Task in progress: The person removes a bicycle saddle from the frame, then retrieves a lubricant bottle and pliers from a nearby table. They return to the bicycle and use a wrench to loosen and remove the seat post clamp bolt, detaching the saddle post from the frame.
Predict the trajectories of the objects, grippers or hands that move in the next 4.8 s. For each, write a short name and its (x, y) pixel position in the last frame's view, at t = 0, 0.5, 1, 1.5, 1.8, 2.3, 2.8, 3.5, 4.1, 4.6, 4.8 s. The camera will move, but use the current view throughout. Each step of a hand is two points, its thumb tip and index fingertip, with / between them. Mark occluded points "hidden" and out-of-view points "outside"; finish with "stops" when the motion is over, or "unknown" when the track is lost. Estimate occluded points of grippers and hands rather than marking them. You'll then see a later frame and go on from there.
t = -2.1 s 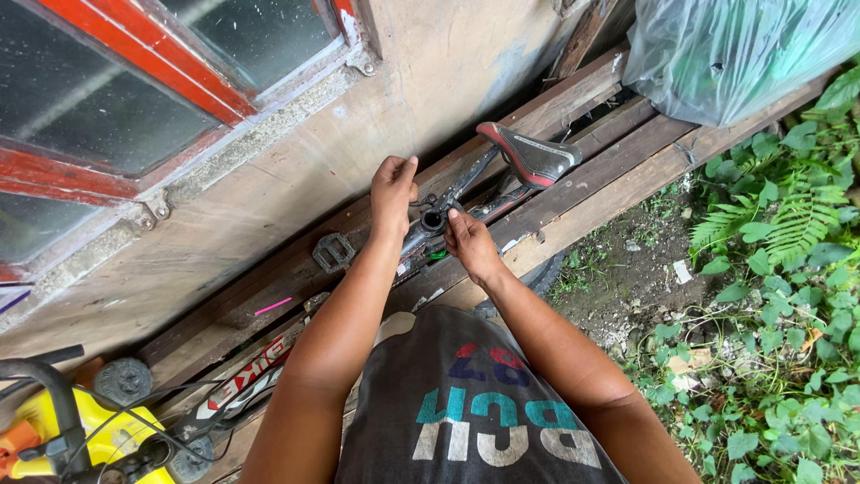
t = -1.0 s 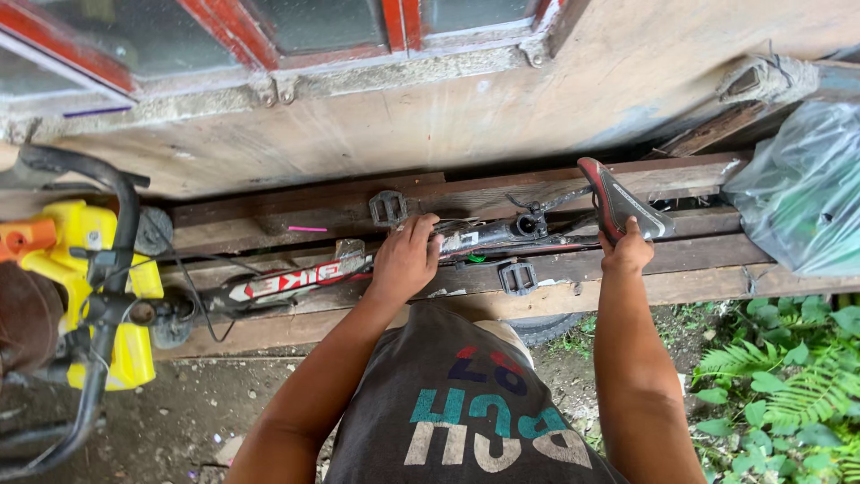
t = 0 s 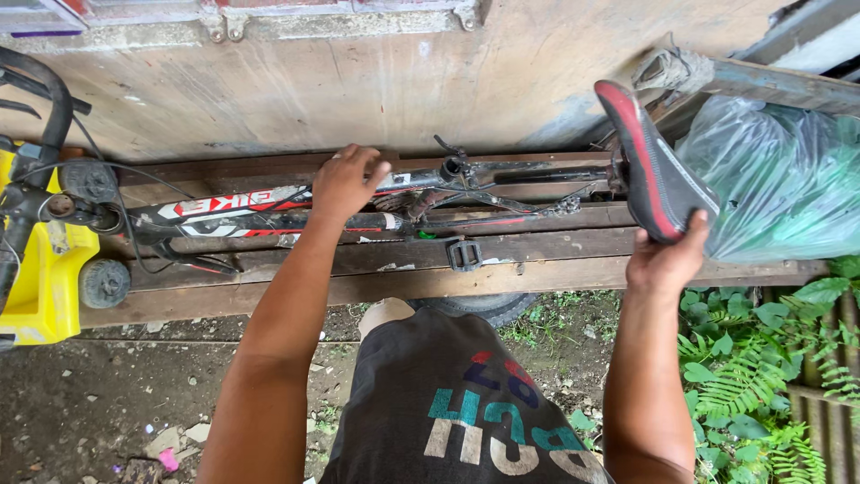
black and red bicycle saddle with seat post: (656, 168) (703, 134) (732, 127) (654, 113) (611, 102) (555, 73) (559, 76) (554, 73) (557, 69) (551, 69) (558, 64)
black, red and white bicycle frame: (275, 208) (281, 206) (280, 205) (283, 207) (282, 204) (282, 206) (289, 205) (285, 206) (287, 212) (255, 180) (239, 193)
left hand: (389, 165)/(374, 156) (364, 155)/(353, 162) (366, 159)/(358, 164) (364, 161)/(356, 165) (362, 161)/(355, 164) (415, 183)/(404, 141) (453, 188)/(442, 142) (433, 159)/(437, 149) (442, 144)/(442, 161) (475, 122)/(503, 114) (476, 126)/(500, 135)
right hand: (709, 216)/(688, 199) (802, 190)/(759, 160) (807, 198)/(788, 161) (751, 158)/(715, 134) (711, 128)/(674, 114) (642, 69)/(623, 54) (644, 77)/(627, 61) (636, 81)/(619, 65) (637, 84)/(617, 73) (645, 95)/(624, 87) (647, 91)/(624, 85)

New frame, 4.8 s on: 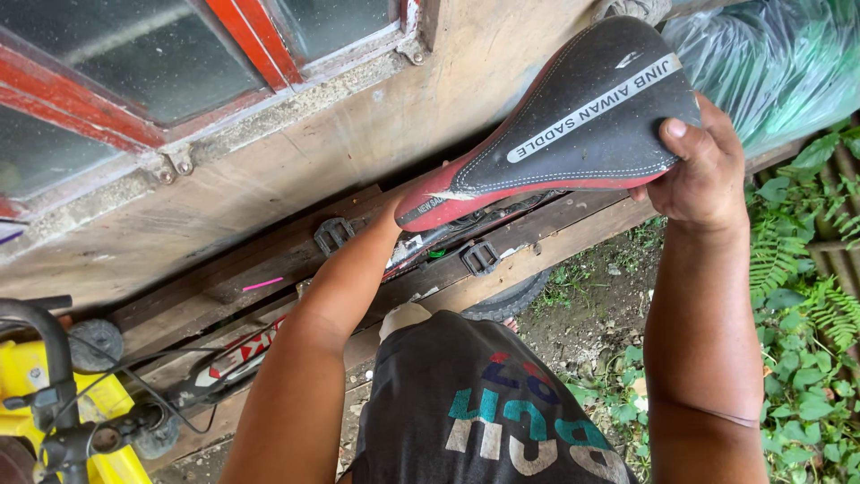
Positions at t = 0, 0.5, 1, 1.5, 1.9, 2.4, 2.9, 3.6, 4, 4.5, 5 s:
black, red and white bicycle frame: (269, 339) (249, 346) (242, 352) (281, 329) (305, 321) (310, 322) stops
left hand: (467, 163)/(490, 158) (443, 153)/(459, 155) (448, 167)/(449, 167) (413, 220)/(405, 203) (430, 250)/(407, 232) (434, 250)/(405, 239) (434, 251)/(408, 234) (435, 252)/(408, 236) (449, 246)/(426, 220) (466, 234)/(431, 227) (460, 231)/(436, 229)
right hand: (678, 122)/(637, 107) (677, 128)/(640, 110) (740, 129)/(640, 88) (497, 224)/(495, 192) (471, 237)/(479, 207) (470, 233)/(464, 187) (468, 231)/(451, 174) (471, 237)/(461, 179) (469, 234)/(462, 170) (468, 234)/(467, 185) (466, 235)/(476, 180)

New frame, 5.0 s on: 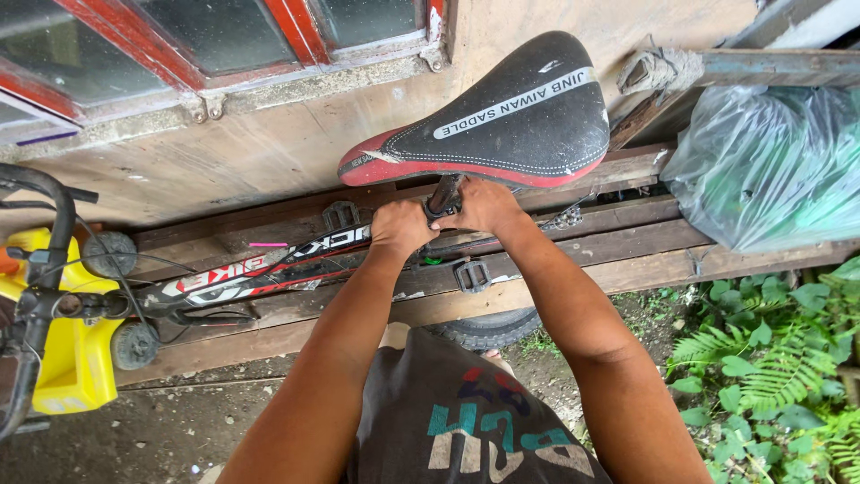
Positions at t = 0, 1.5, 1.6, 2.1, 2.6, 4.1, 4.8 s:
black, red and white bicycle frame: (275, 269) (283, 260) (284, 256) (280, 262) (277, 264) (265, 268) (224, 270)
left hand: (436, 228)/(415, 221) (439, 234)/(419, 204) (439, 231)/(418, 208) (437, 239)/(419, 196) (437, 234)/(417, 194) (443, 232)/(442, 181) (431, 211)/(426, 205)
right hand: (435, 229)/(463, 185) (463, 116)/(450, 95) (442, 123)/(430, 101) (458, 120)/(414, 108) (464, 124)/(409, 112) (449, 197)/(447, 192) (453, 214)/(459, 200)

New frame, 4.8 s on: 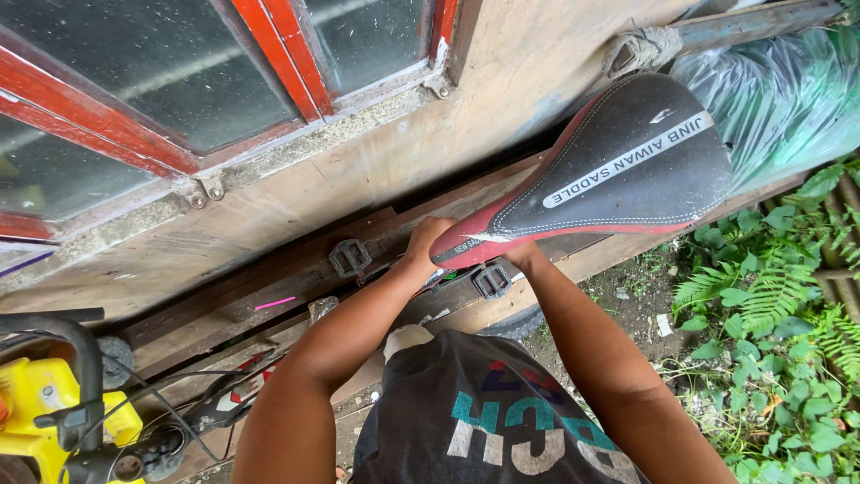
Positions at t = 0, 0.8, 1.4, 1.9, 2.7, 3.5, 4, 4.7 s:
black and red bicycle saddle with seat post: (611, 168) (611, 168) (603, 175) (587, 166) (577, 160) (794, 111) outside (677, 247)
black, red and white bicycle frame: (275, 366) (317, 349) (334, 340) (334, 345) (329, 331) (327, 345) (318, 329) (318, 329)
left hand: (471, 245)/(462, 239) (483, 262)/(466, 224) (488, 259)/(451, 229) (491, 261)/(458, 231) (449, 222)/(447, 229) (462, 200)/(447, 227) (451, 200)/(449, 210) (645, 366)/(639, 324)
right hand: (480, 236)/(480, 220) (502, 205)/(488, 204) (767, 241)/(771, 131) (681, 230)/(631, 162) (647, 211)/(619, 156) outside outside (760, 348)/(730, 231)

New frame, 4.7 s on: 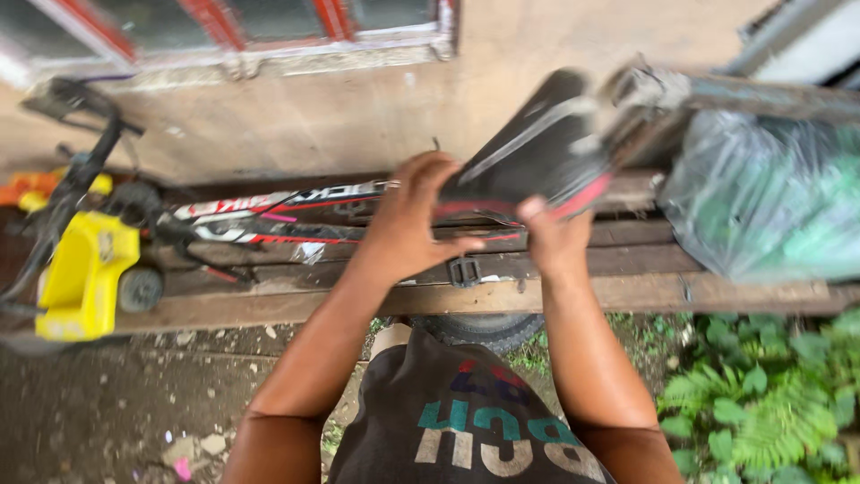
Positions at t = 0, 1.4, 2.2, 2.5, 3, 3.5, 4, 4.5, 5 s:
black and red bicycle saddle with seat post: (531, 155) outside outside outside outside outside outside outside outside
left hand: (473, 249)/(450, 169) outside outside outside outside outside outside outside outside
right hand: (529, 205)/(562, 135) outside outside outside outside outside outside outside outside

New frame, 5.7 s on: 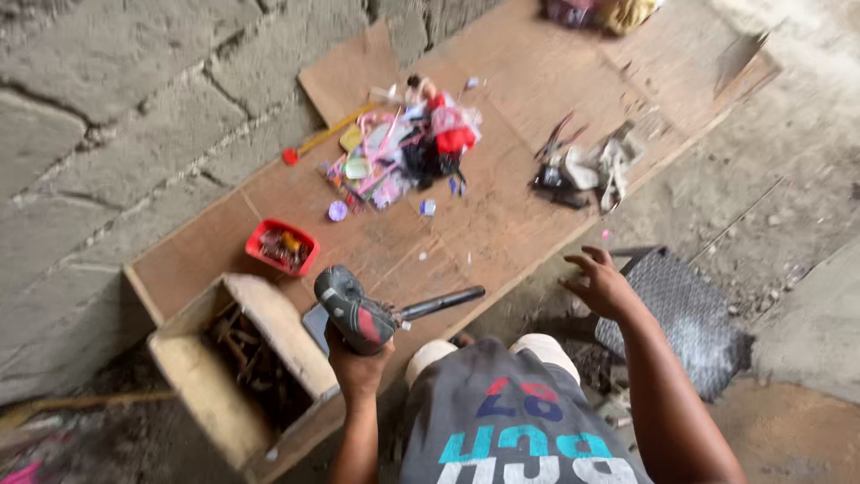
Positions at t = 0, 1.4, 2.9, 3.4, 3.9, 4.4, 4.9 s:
black and red bicycle saddle with seat post: (353, 309) (479, 217) (472, 236) (471, 173) (463, 170) (456, 192) (439, 257)
black lubricant bottle with yellow nozzle: (558, 186) (552, 195) (520, 165) (494, 156) (501, 161) (495, 171) (469, 224)
metal socket wrench: hidden hidden (506, 141) (483, 123) (504, 134) (524, 169) (544, 153)
left hand: (393, 335)/(344, 308) (517, 234)/(460, 212) (504, 241)/(472, 233) (517, 193)/(483, 166) (515, 181)/(487, 168) (509, 205)/(482, 193) (495, 257)/(460, 254)
right hand: (564, 282)/(568, 257) (581, 204)/(578, 205) (521, 150)/(513, 167) (500, 140)/(486, 156) (510, 150)/(492, 166) (540, 181)/(542, 181) (575, 145)/(566, 141)

